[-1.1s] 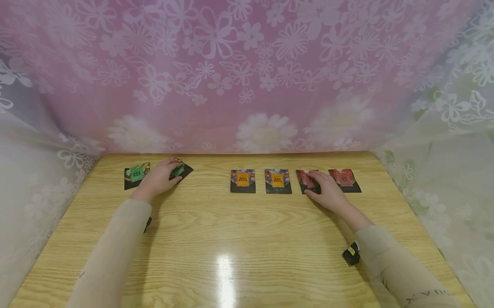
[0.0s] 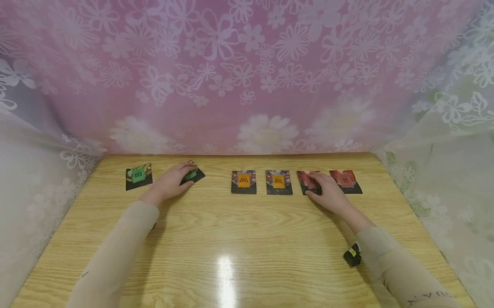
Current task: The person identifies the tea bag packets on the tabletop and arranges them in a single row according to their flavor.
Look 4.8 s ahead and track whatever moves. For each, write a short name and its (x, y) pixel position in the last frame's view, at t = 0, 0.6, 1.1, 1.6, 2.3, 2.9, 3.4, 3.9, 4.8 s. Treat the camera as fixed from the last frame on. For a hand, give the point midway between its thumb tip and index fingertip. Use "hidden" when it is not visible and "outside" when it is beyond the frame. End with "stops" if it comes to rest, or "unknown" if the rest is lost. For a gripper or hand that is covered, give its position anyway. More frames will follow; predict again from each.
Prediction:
green tea bag packet: (190, 174) (204, 177) (208, 180) stops
left hand: (201, 174) (215, 179) (218, 183) (216, 179) (218, 180) (217, 179) (183, 175) (152, 172) (152, 175)

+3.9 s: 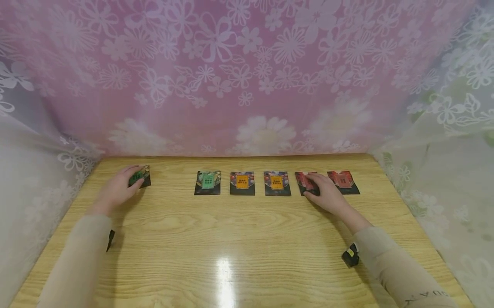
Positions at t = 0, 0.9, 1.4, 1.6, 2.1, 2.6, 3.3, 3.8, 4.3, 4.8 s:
green tea bag packet: (137, 178) (142, 178) (150, 179) (154, 180) (166, 183) (171, 184) stops
left hand: (150, 173) (151, 176) (160, 179) (164, 180) (175, 183) (181, 184) (183, 184) (183, 184) (180, 183) (180, 188)

